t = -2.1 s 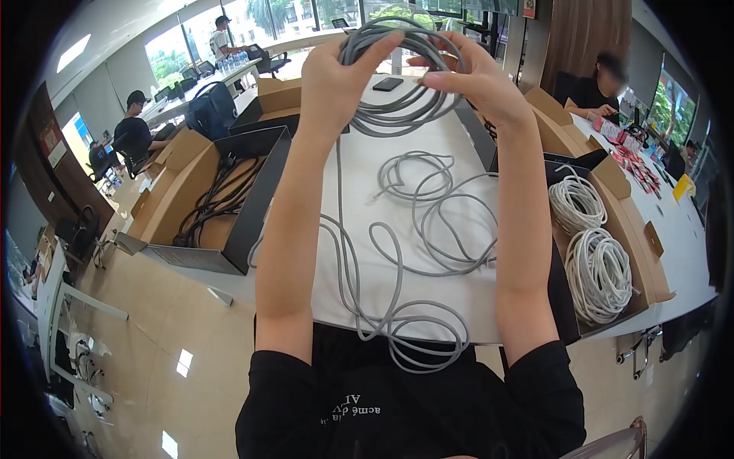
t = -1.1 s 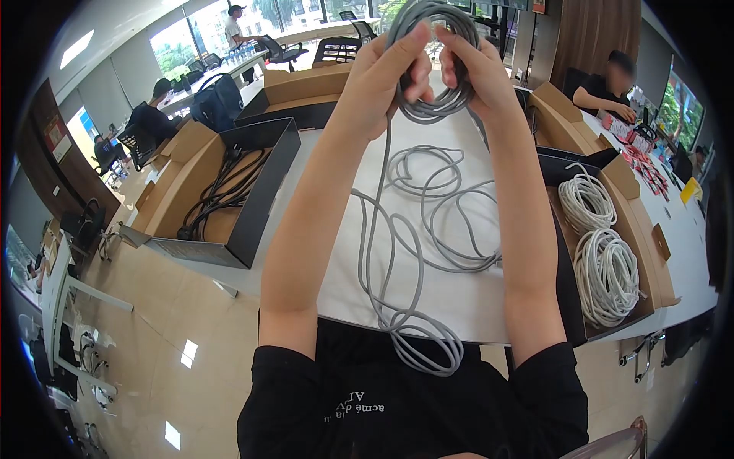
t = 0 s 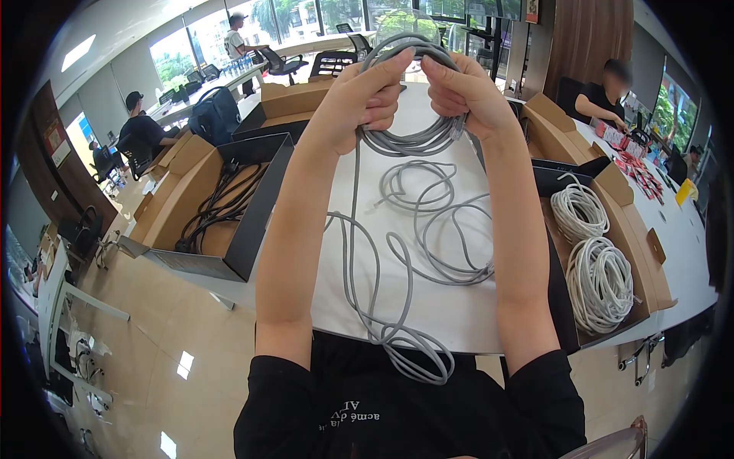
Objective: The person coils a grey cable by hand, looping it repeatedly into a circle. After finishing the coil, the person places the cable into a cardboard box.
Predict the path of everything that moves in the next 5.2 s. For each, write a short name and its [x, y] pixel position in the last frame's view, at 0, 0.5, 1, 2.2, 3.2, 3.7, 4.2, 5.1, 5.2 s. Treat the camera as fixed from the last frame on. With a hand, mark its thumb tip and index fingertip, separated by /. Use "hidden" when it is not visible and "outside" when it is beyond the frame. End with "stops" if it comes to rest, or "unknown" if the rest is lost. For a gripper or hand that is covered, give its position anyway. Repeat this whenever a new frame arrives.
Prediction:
long grey cable: [412, 96] [417, 97] [418, 98] [433, 104] stops
left hand: [400, 49]/[376, 91] [407, 55]/[383, 93] [409, 58]/[387, 95] [407, 61]/[400, 88] [407, 67]/[406, 88] [410, 65]/[403, 88] stops
right hand: [427, 61]/[437, 79] [428, 59]/[446, 81] [428, 61]/[450, 83] [438, 70]/[445, 82] [444, 72]/[447, 83] [444, 73]/[445, 82] [442, 72]/[444, 82] [435, 69]/[454, 85] [438, 72]/[441, 85]

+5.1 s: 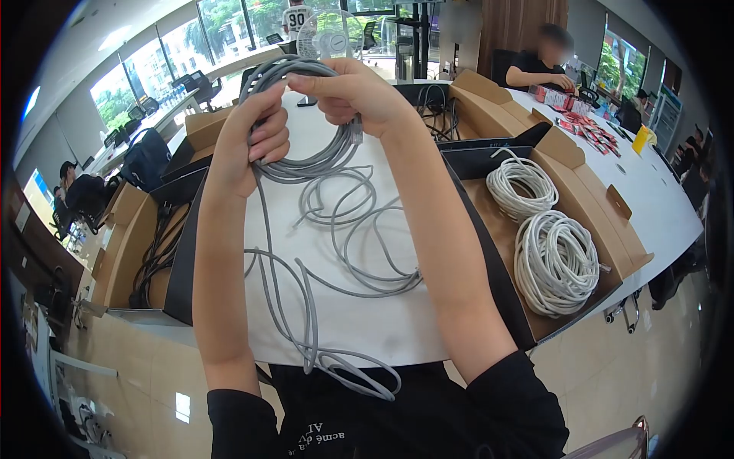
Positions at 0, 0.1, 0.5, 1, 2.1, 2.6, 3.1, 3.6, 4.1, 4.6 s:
long grey cable: [300, 120] [303, 120] [302, 115] [285, 80] [325, 53] [268, 81] [297, 127] [297, 98] [296, 154] [329, 132]
left hand: [270, 83]/[259, 116] [271, 84]/[263, 116] [271, 83]/[268, 110] [265, 82]/[274, 92] [326, 99]/[286, 64] [246, 79]/[239, 77] [287, 112]/[280, 108] [275, 87]/[269, 121] [290, 129]/[289, 125] [334, 137]/[311, 125]
right hand: [291, 81]/[321, 90] [295, 84]/[308, 94] [291, 78]/[302, 84] [321, 35]/[330, 63] [365, 13]/[355, 26] [285, 72]/[293, 74] [291, 92]/[304, 77] [314, 51]/[315, 58] [283, 157]/[294, 134] [306, 115]/[322, 107]

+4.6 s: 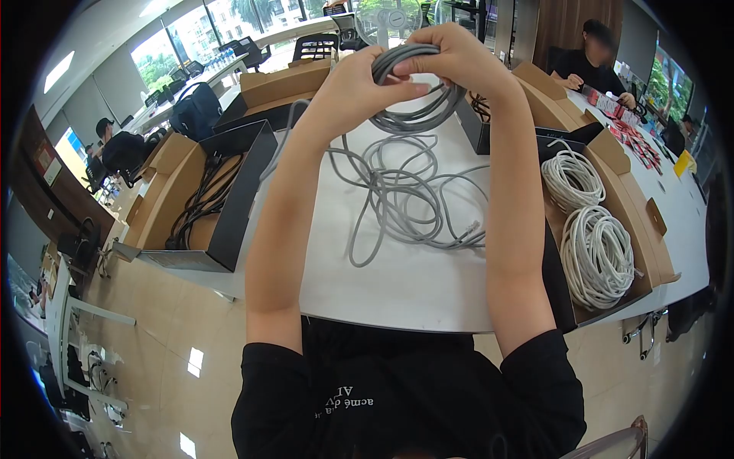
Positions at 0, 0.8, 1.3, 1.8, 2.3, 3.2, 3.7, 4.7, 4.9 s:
long grey cable: [415, 90] [350, 39] [360, 56] [372, 64] [389, 98] [393, 51] [380, 64] [382, 70] [393, 70]
left hand: [422, 94]/[396, 81] [322, 34]/[321, 53] [357, 35]/[341, 41] [373, 52]/[358, 57] [389, 87]/[375, 90] [386, 46]/[382, 51] [376, 53]/[373, 55] [379, 58]/[377, 59] [388, 61]/[381, 65]
right hand: [396, 70]/[408, 67] [370, 11]/[370, 32] [362, 38]/[372, 45] [371, 48]/[379, 55] [391, 87]/[401, 92] [405, 37]/[413, 46] [378, 52]/[382, 51] [382, 57]/[390, 51] [390, 53]/[399, 51]

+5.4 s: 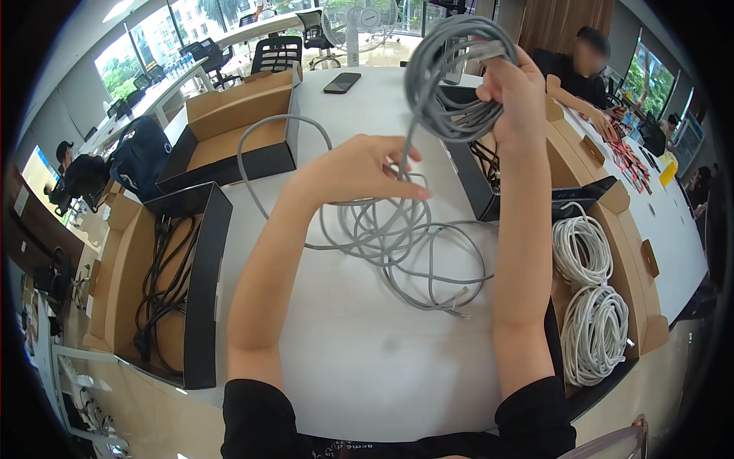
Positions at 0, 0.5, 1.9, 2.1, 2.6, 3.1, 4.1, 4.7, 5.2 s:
long grey cable: [461, 80] [434, 89] [370, 154] [370, 169] [408, 79] [399, 103] [384, 104] [360, 137] [406, 107]
left hand: [424, 197]/[410, 168] [409, 186]/[394, 101] [391, 121]/[373, 132] [392, 143]/[373, 143] [404, 114]/[397, 99] [351, 82]/[356, 69] [360, 78]/[377, 69] [340, 84]/[353, 58] [382, 149]/[382, 115]
right hand: [481, 46]/[487, 51] [451, 50]/[457, 58] [383, 151]/[361, 86] [384, 144]/[368, 126] [434, 50]/[429, 56] [414, 65]/[422, 81] [400, 69]/[401, 72] [372, 94]/[372, 75] [416, 73]/[416, 71]

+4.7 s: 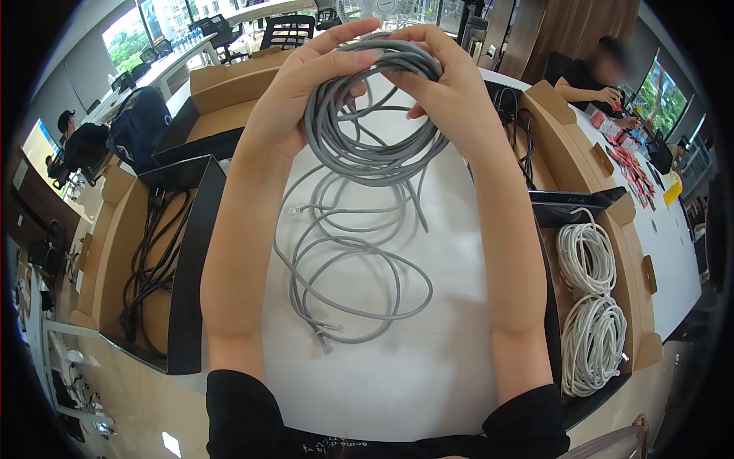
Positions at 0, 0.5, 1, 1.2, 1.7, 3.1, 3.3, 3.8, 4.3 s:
long grey cable: [376, 112] [429, 85] [409, 87] [403, 88] [401, 90] [476, 54] [456, 84] [405, 108] [423, 77]
left hand: [361, 50]/[376, 28] [401, 127]/[401, 93] [386, 63]/[377, 55] [388, 65]/[360, 47] [382, 54]/[379, 59] [419, 118]/[394, 117] [377, 78]/[359, 85] [415, 83]/[421, 81] [414, 85]/[374, 25]
right hand: [393, 68]/[394, 48] [444, 52]/[443, 50] [429, 50]/[432, 51] [421, 54]/[420, 50] [415, 57]/[414, 53] [507, 25]/[492, 24] [466, 48]/[464, 48] [407, 77]/[408, 61] [437, 52]/[461, 32]

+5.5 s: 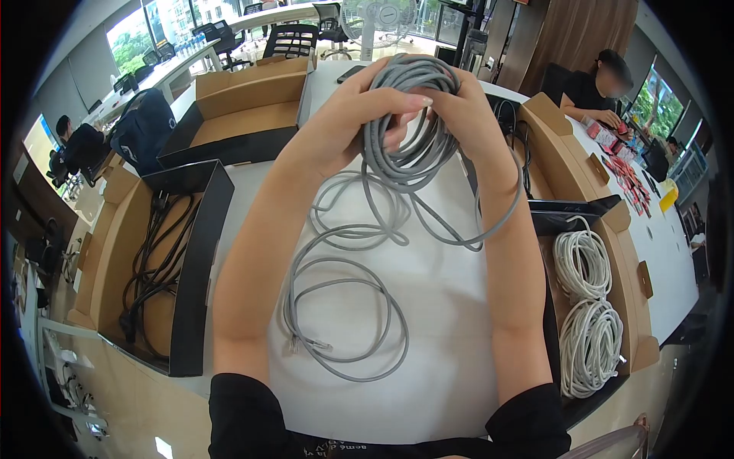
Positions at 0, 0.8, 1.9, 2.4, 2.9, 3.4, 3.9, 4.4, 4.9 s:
long grey cable: [411, 124] [416, 89] [388, 81] [229, 46] [316, 98] [401, 83] [386, 73] [429, 125] [468, 69]
left hand: [415, 98]/[425, 82] [421, 68]/[406, 70] [359, 27]/[364, 65] [148, 36]/[186, 47] [316, 46]/[307, 72] [402, 93]/[371, 48] [363, 42]/[360, 53] [431, 108]/[410, 98] [446, 133]/[400, 4]
right hand: [411, 88]/[407, 85] [431, 62]/[432, 71] [399, 63]/[405, 58] [406, 110]/[368, 95] [418, 68]/[423, 15] [421, 62]/[417, 57] [419, 49]/[410, 59] [420, 118]/[422, 92] [548, 31]/[512, 37]

